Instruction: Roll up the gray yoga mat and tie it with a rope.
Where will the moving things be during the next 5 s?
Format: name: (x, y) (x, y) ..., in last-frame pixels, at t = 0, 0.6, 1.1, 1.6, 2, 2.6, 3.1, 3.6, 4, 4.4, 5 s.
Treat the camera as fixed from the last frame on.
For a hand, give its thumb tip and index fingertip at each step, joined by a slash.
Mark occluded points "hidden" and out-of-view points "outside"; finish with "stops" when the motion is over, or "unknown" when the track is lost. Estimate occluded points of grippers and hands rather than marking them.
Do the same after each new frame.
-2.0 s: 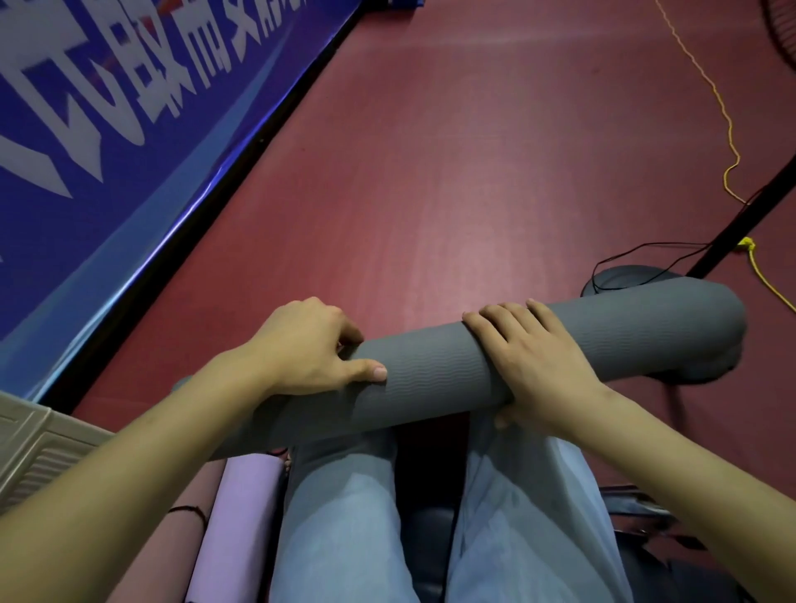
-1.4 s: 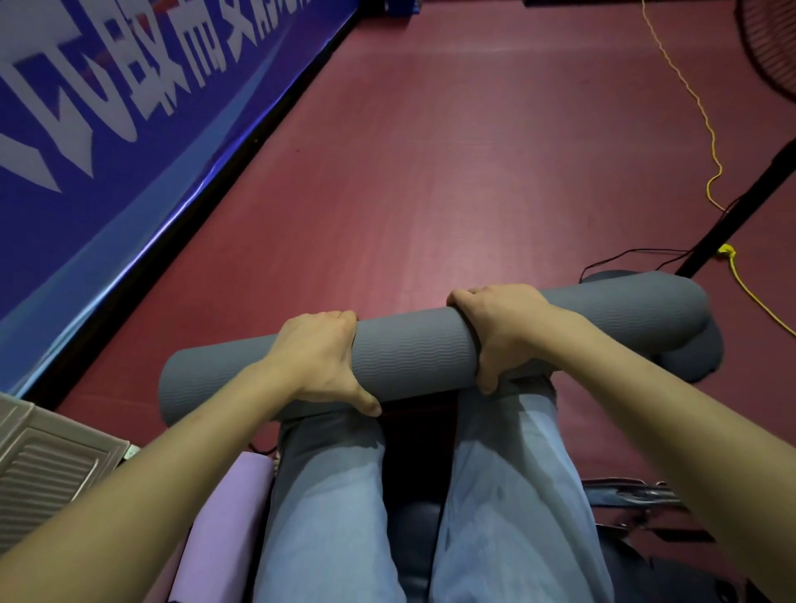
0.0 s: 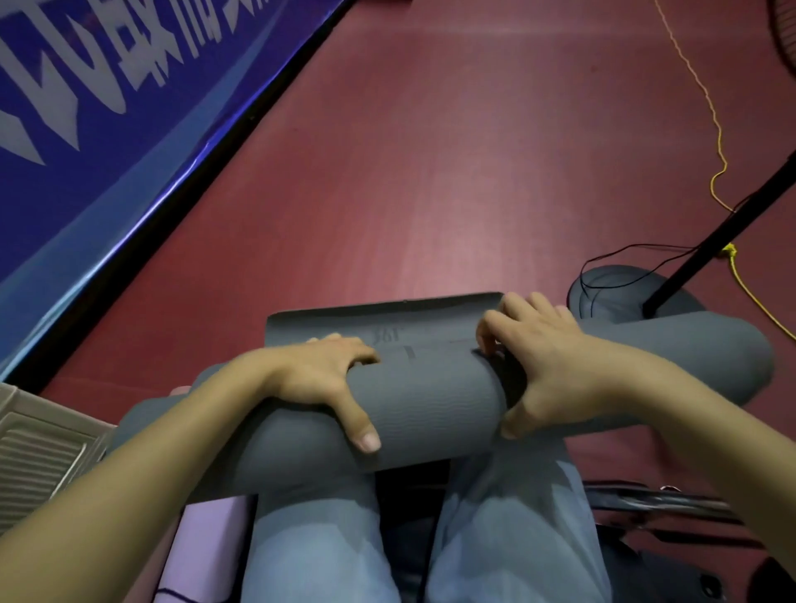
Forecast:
gray yoga mat: (438, 398) (420, 368) (423, 370) (431, 358) (439, 395) (431, 393) (429, 378) (429, 370) (430, 379) (442, 425) (432, 398)
left hand: (373, 446)/(383, 379) (362, 355)/(342, 330) (378, 368)/(343, 349) (374, 433)/(341, 344) (371, 478)/(333, 387) (358, 457)/(353, 414) (359, 400)/(356, 339) (369, 425)/(350, 349) (389, 465)/(358, 334) (385, 534)/(354, 422) (373, 478)/(363, 402)
right hand: (501, 436)/(487, 350) (481, 349)/(476, 317) (459, 406)/(470, 336) (487, 420)/(466, 317) (510, 465)/(476, 361) (499, 447)/(477, 346) (475, 402)/(468, 310) (493, 440)/(464, 321) (499, 440)/(475, 336) (530, 506)/(489, 390) (488, 438)/(467, 338)

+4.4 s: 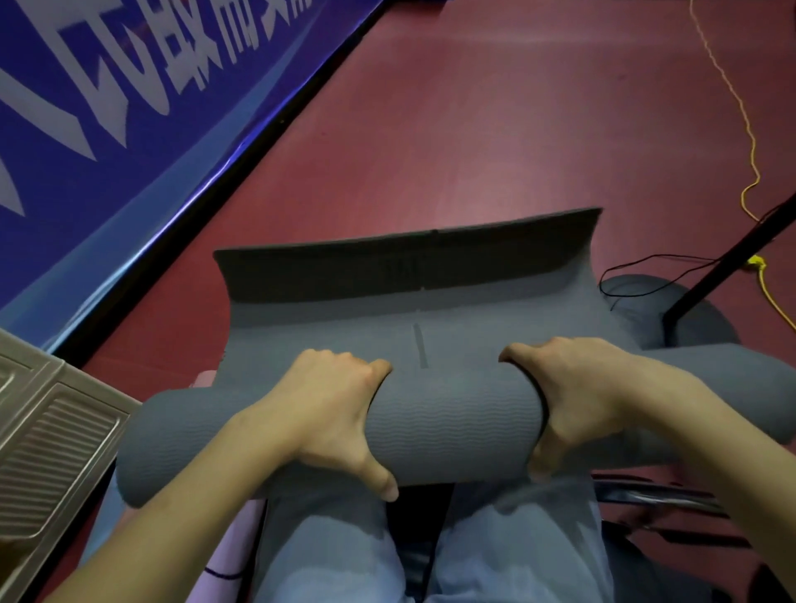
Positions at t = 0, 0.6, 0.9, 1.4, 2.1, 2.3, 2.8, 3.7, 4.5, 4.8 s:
gray yoga mat: (454, 404) (446, 379) (440, 365) (428, 353) (432, 351) (436, 352) (436, 354) (451, 404) (440, 340) (436, 334)
left hand: (398, 496)/(373, 399) (389, 446)/(381, 382) (387, 404)/(403, 336) (388, 361)/(376, 305) (389, 422)/(366, 331) (388, 423)/(365, 337) (390, 423)/(367, 333) (390, 470)/(368, 396) (383, 308)/(374, 297) (385, 359)/(376, 298)
right hand: (534, 480)/(500, 376) (497, 416)/(481, 327) (497, 375)/(475, 317) (457, 311)/(467, 323) (449, 297)/(485, 314) (450, 300)/(486, 315) (453, 299)/(490, 314) (460, 338)/(490, 355) (463, 306)/(477, 296) (456, 285)/(476, 310)

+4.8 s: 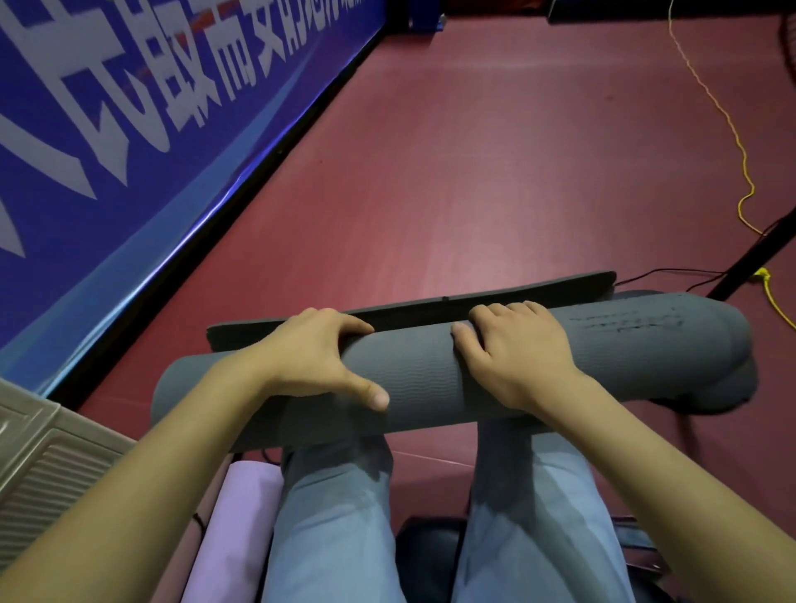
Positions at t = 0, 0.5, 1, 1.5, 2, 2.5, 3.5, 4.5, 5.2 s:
gray yoga mat: (442, 373) (449, 391) (432, 406) (444, 301) (443, 246) (420, 371) (373, 386) (348, 359) (295, 298)
left hand: (389, 405)/(378, 336) (388, 456)/(365, 386) (373, 408)/(381, 341) (385, 353)/(388, 299) (408, 320)/(403, 193) (425, 392)/(400, 313) (398, 387)/(355, 307) (282, 362)/(276, 349) (308, 447)/(306, 449)
right hand: (460, 321)/(482, 344) (452, 321)/(474, 339) (449, 437)/(478, 476) (430, 320)/(436, 319) (420, 371)/(444, 294) (415, 323)/(453, 224) (342, 370)/(339, 307) (331, 347)/(315, 289) (257, 288)/(259, 253)

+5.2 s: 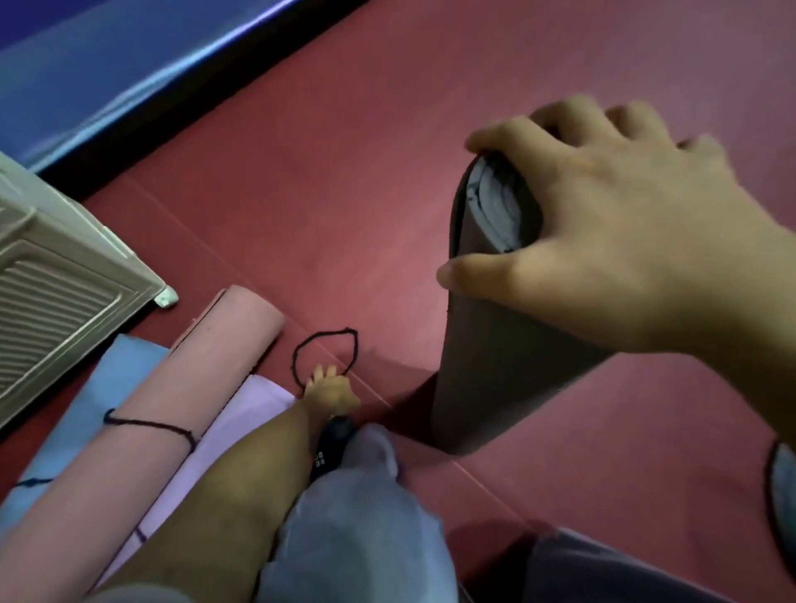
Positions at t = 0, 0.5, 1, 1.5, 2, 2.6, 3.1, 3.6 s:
gray yoga mat: (510, 323) (513, 329) (536, 412) (499, 408) outside outside outside outside
black rope loop: (325, 356) (340, 370) (341, 377) (357, 379) (419, 540) outside outside hidden
left hand: (349, 404)/(344, 394) (347, 395)/(351, 393) (355, 424)/(347, 407) (354, 390)/(350, 394) outside outside outside outside
right hand: (438, 258)/(468, 130) (449, 246)/(479, 139) (502, 365)/(543, 207) (440, 382)/(493, 211) unknown

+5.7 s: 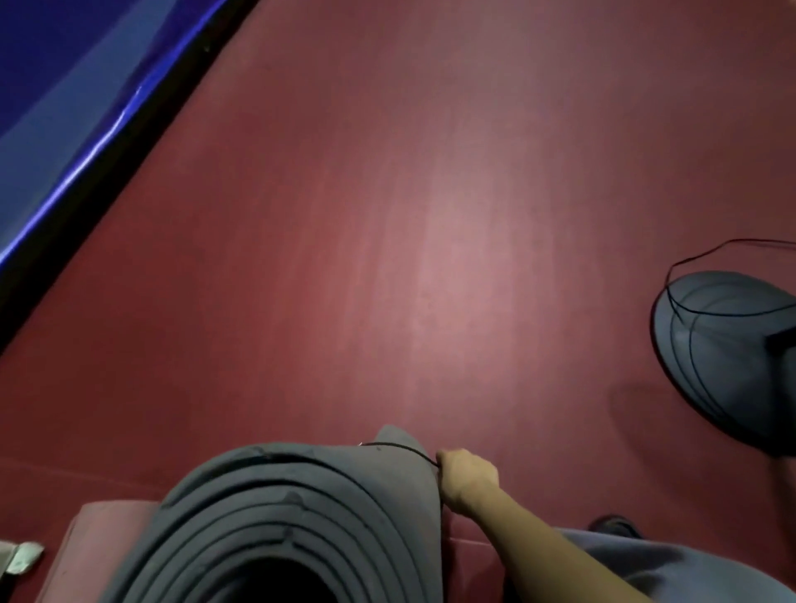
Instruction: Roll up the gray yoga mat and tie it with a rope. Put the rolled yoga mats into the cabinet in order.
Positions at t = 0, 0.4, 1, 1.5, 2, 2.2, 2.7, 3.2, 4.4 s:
black rope loop: (400, 448) (393, 539) outside hidden hidden hidden hidden hidden hidden

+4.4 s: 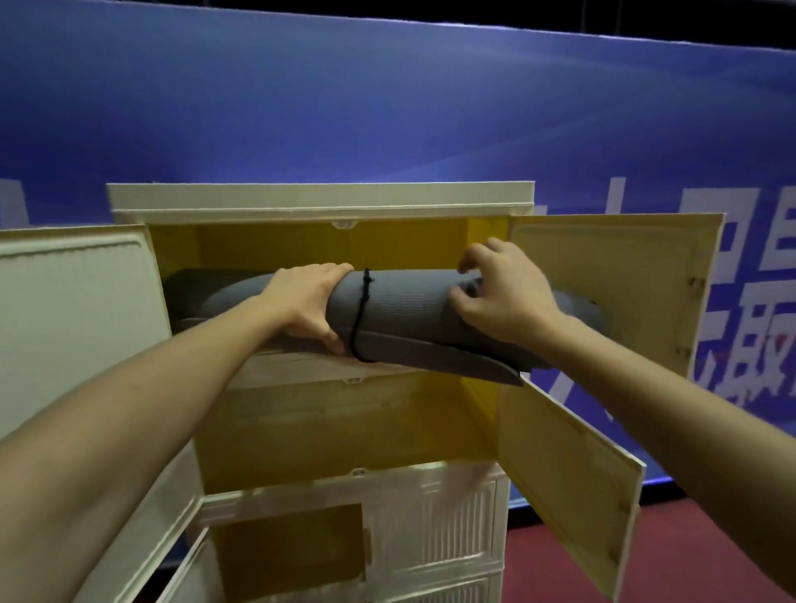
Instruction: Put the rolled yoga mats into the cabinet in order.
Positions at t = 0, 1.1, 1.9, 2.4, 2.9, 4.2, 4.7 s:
gray yoga mat: (388, 317) (357, 297) (346, 308) (344, 314) (347, 317) hidden hidden
black rope loop: (361, 313) (369, 317) (379, 305) (390, 306) (393, 309) hidden hidden
cream ribbed cabinet door: (75, 329) (75, 329) (75, 329) (75, 329) (75, 329) hidden (245, 304)
cream ribbed cabinet door: (618, 292) (618, 292) (618, 292) (618, 292) (618, 292) hidden (434, 295)
left hand: (350, 351)/(357, 269) (401, 321)/(379, 259) (311, 342)/(304, 276) (314, 321)/(306, 287) (276, 289)/(251, 281) unknown
right hand: (450, 285)/(462, 269) (461, 303)/(486, 280) (443, 323)/(436, 280) (445, 316)/(438, 289) (426, 297)/(420, 283) unknown

